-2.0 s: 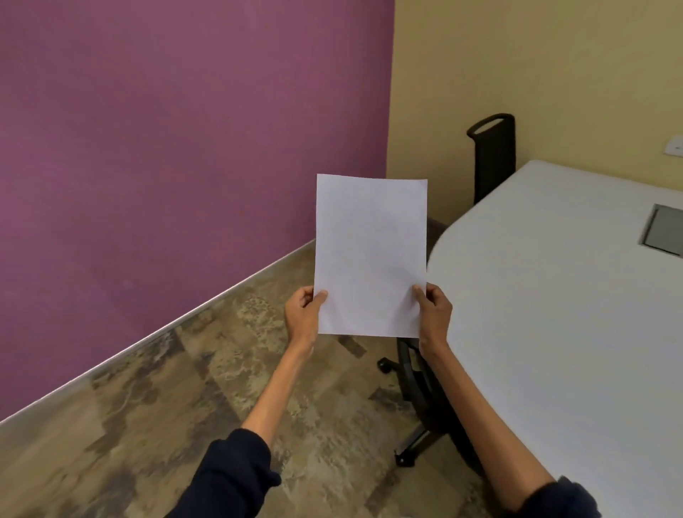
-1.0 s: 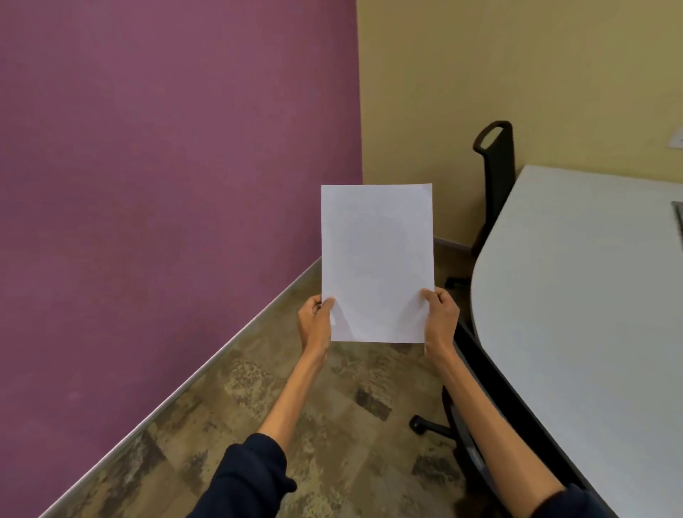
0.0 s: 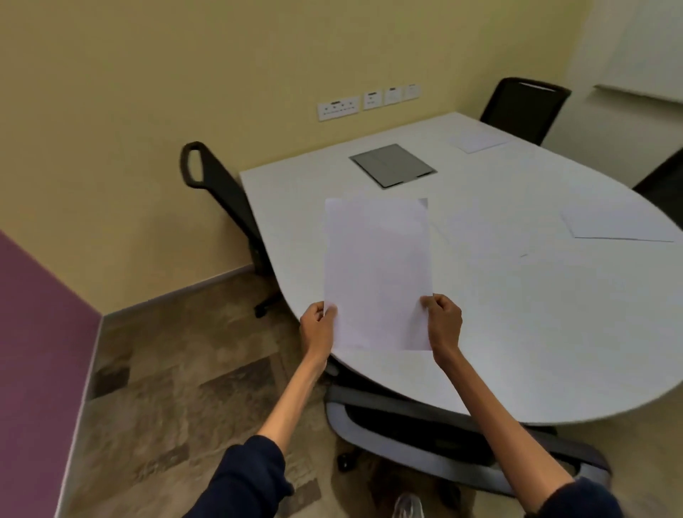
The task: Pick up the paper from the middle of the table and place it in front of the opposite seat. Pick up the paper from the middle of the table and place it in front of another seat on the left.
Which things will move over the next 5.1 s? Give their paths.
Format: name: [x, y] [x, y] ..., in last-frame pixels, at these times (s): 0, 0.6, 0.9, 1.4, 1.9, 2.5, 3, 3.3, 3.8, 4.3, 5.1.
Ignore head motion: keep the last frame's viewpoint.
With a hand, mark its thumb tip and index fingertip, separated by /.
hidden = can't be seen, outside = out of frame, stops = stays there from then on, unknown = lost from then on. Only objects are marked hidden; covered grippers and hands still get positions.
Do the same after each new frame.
white paper sheet: [378, 274] [441, 294] [443, 315] [444, 328] stops
left hand: [333, 308]/[335, 311] [403, 304]/[396, 302] [411, 321]/[401, 313] [412, 335]/[398, 325] [412, 337]/[397, 326] [421, 353]/[412, 321] [431, 341]/[415, 312] [447, 309]/[436, 285] [528, 298]/[525, 266] outside outside
right hand: [425, 300]/[422, 310] [476, 316]/[478, 320] [477, 334]/[482, 337] [477, 349]/[483, 353] [474, 353]/[484, 351] [448, 361]/[469, 340] [451, 341]/[472, 329] [479, 309]/[501, 300] [593, 317]/[646, 311] outside outside

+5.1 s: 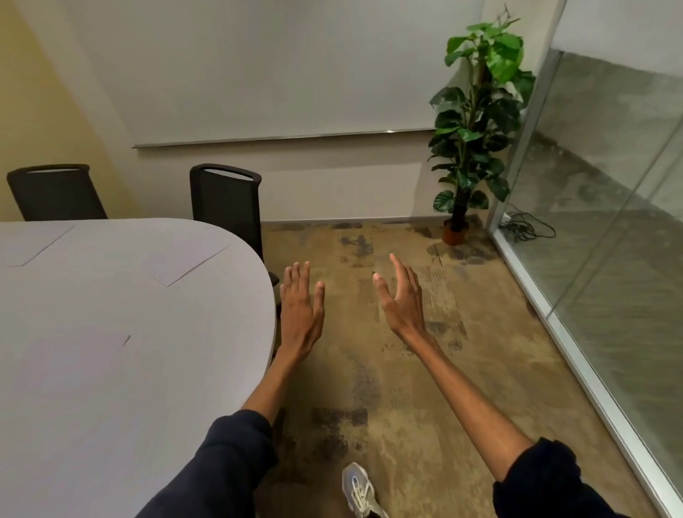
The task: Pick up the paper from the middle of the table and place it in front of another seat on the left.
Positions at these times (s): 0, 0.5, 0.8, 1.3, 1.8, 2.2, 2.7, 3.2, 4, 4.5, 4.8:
white paper sheet: [73, 360] [73, 360] [73, 360] [73, 360] [73, 360] [73, 360] [73, 360] [74, 359] [56, 340] [45, 327] [49, 344]
left hand: [319, 284]/[305, 263] [272, 217]/[257, 205] [234, 218]/[214, 211] [157, 234]/[130, 238] [63, 297]/[57, 303] [49, 348]/[43, 357] [71, 370]/[39, 398] [85, 373]/[49, 399] [60, 358]/[66, 366] [59, 343]/[53, 345] [90, 350]/[102, 361]
right hand: [377, 274]/[392, 255] [322, 203]/[329, 192] [271, 201]/[276, 191] [189, 209]/[186, 202] [113, 249]/[105, 246] [103, 286]/[100, 289] [101, 324]/[103, 324] [101, 340]/[104, 335] [94, 318]/[90, 318] [92, 300]/[88, 300] [107, 306]/[100, 309]

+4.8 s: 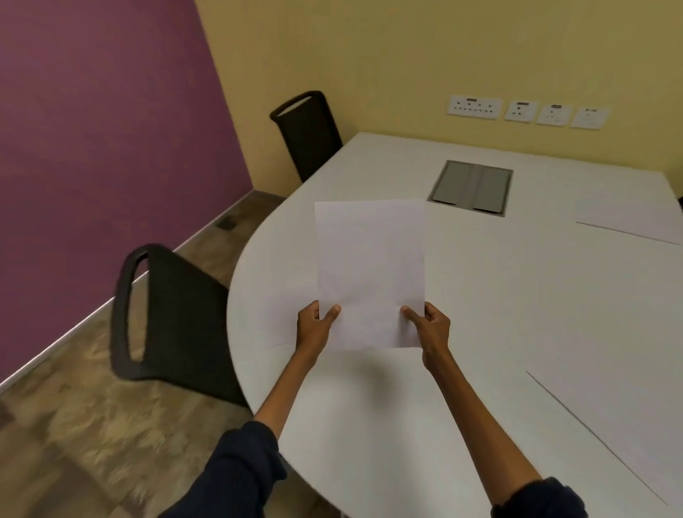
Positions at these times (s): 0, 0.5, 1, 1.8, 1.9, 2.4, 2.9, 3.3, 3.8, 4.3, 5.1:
white paper sheet: [370, 274] [195, 296] outside outside outside [27, 165] [116, 135] [174, 108] [235, 88] [287, 68] [366, 98]
left hand: [338, 306]/[333, 317] [163, 348]/[162, 341] outside outside outside [2, 186]/[5, 195] [95, 148]/[92, 150] [155, 118]/[159, 120] [219, 96]/[220, 98] [274, 74]/[272, 77] [360, 95]/[357, 103]
right hand: [404, 310]/[408, 304] [249, 319]/[250, 318] [29, 345]/[38, 349] [0, 256]/outside [8, 240]/[5, 242] [56, 180]/[57, 183] [130, 149]/[131, 153] [183, 121]/[184, 123] [239, 101]/[240, 105] [283, 80]/[284, 83] [352, 109]/[353, 110]

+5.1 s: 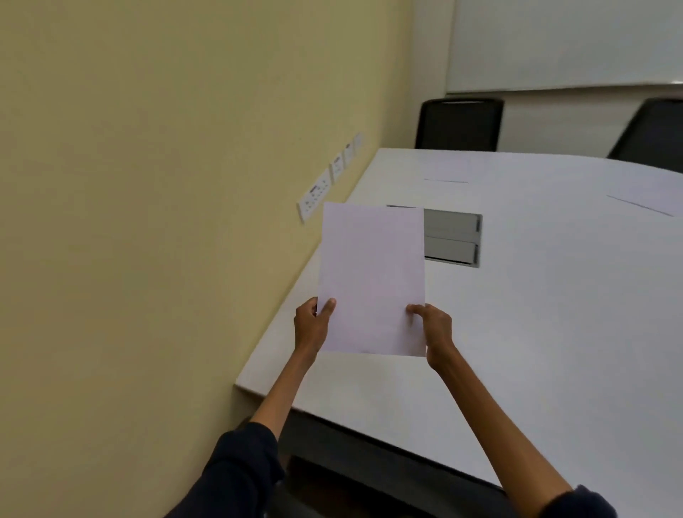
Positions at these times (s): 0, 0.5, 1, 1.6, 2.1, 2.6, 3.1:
white paper sheet: [372, 280] [393, 308] [391, 347] stops
left hand: [332, 301]/[326, 319] [363, 317]/[359, 312] [363, 355]/[353, 343] [367, 358]/[351, 339] [363, 359]/[365, 341] [363, 359]/[364, 340] [364, 352]/[362, 332]
right hand: [409, 310]/[407, 312] [419, 331]/[422, 331] [415, 370]/[431, 369] [413, 377]/[433, 366] [421, 380]/[418, 357] [420, 380]/[419, 357] [419, 373]/[423, 355]

